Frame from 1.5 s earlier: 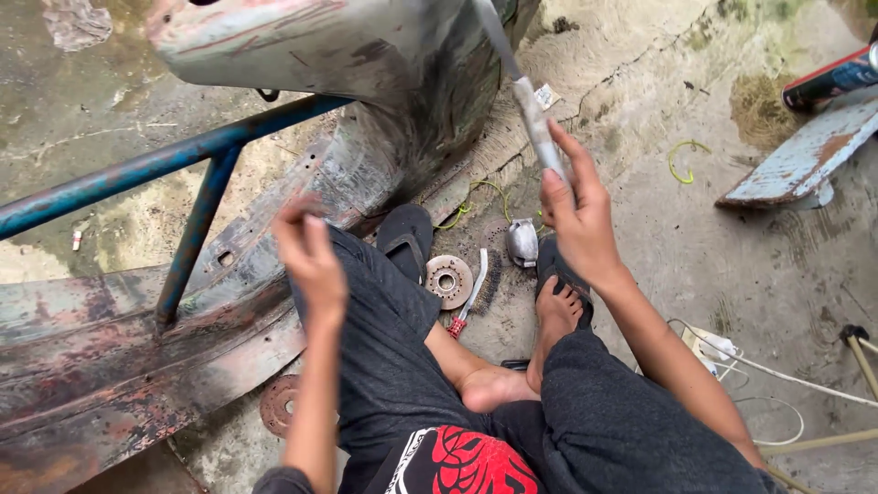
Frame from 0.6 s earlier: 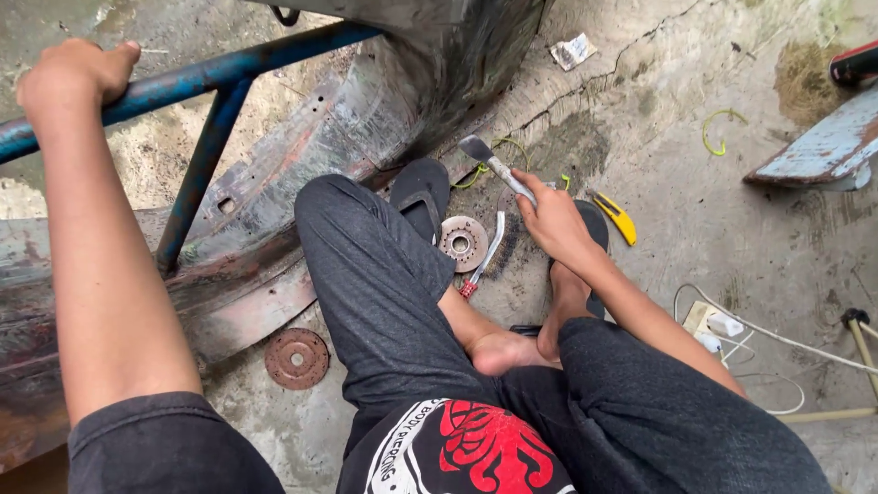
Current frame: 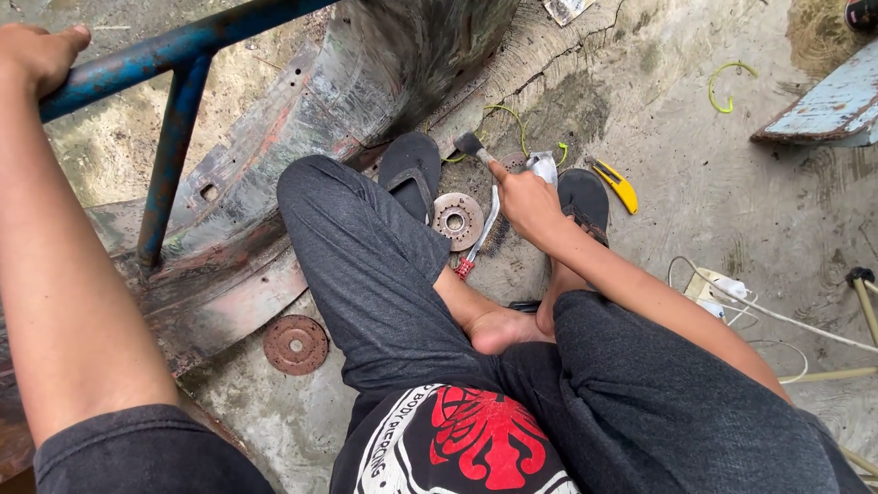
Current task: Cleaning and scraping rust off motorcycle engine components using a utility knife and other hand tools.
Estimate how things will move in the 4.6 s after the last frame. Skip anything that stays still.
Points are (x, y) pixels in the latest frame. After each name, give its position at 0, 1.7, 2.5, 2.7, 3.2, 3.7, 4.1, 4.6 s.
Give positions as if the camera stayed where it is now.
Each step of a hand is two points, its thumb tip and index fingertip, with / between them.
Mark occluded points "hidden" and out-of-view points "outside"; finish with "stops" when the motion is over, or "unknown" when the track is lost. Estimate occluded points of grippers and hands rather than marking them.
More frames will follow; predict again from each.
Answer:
metal scraper with white handle: (487, 158) (560, 143) (640, 174) (640, 205) (603, 150) (564, 87) (522, 93) (625, 45)
curled green cord piece: (512, 115) (512, 115) (512, 115) (512, 115) (512, 115) (512, 115) (512, 115) (596, 61)
left hand: (79, 26)/(64, 62) (63, 43)/(62, 58) (444, 186)/(431, 172) (427, 222)/(423, 207) (412, 218)/(430, 186) (380, 226)/(402, 206) (390, 225)/(390, 184) (458, 188)/(457, 174)
right hand: (502, 184)/(495, 164) (589, 175)/(589, 156) (650, 189)/(636, 171) (651, 200)/(627, 188) (619, 186)/(589, 175) (541, 146)/(570, 126) (526, 136)/(550, 110) (636, 79)/(668, 52)

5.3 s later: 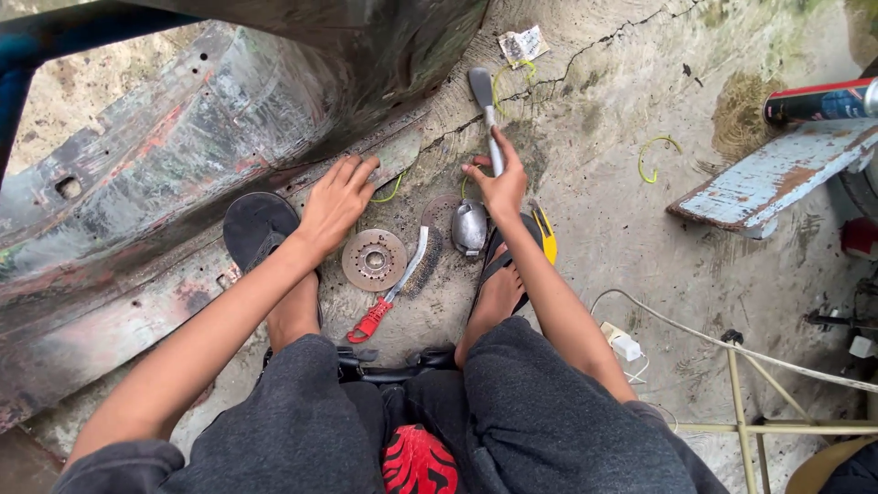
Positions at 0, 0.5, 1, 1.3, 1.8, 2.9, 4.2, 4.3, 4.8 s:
metal scraper with white handle: (490, 119) (484, 118) (583, 71) (682, 54) (476, 118) (514, 176) (601, 120) (584, 153) (513, 159)
thick round metal pulley disc: (375, 259) (375, 259) (375, 259) (375, 259) (375, 259) (365, 270) (480, 106) (477, 97) (481, 87)
silver metal engine cover: (469, 228) (469, 228) (469, 228) (469, 228) (469, 228) (461, 227) (557, 77) stops
curled green cord piece: (390, 193) (396, 185) (412, 181) (416, 186) (438, 211) (623, 112) stops
curled green cord piece: (465, 185) (458, 180) (543, 136) (667, 46) (665, 25) stops
left hand: (365, 188)/(362, 189) (385, 200)/(380, 202) (397, 194)/(391, 195) (401, 196)/(395, 198) (426, 210)/(421, 208) (362, 302)/(388, 246) (470, 148)/(490, 81) (471, 139)/(495, 75) (478, 130)/(504, 60)
right hand: (467, 165)/(495, 123) (464, 166)/(488, 126) (556, 110)/(592, 81) (644, 91)/(682, 61) (441, 209)/(444, 193) (445, 241)/(477, 225) (529, 155)/(549, 139) (516, 186)/(532, 169) (460, 217)/(472, 190)

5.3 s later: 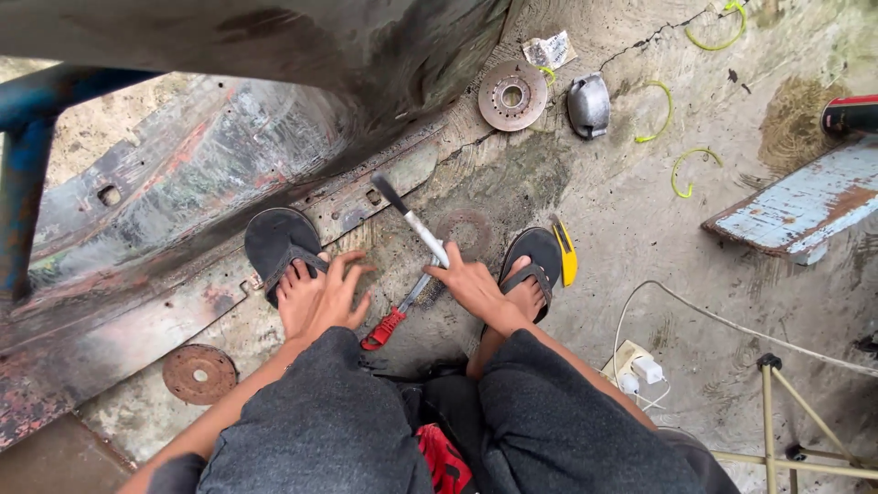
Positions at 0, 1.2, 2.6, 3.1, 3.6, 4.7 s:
metal scraper with white handle: (414, 222) (591, 176) (531, 150) (680, 154) (646, 202) (611, 229)
wire brush with red handle: (410, 298) (681, 179) stops
thin rusty metal ring plate: (464, 233) (464, 233) (473, 224) (583, 150) (593, 166) (593, 166)
left hand: (366, 286)/(371, 265) (357, 249)/(359, 228) (333, 244)/(339, 233) (334, 248)/(336, 235) stops
right hand: (450, 273)/(429, 270) (505, 237)/(546, 198) (500, 216)/(500, 215) (610, 155)/(612, 154) (582, 235)/(581, 219) (559, 263)/(555, 247)

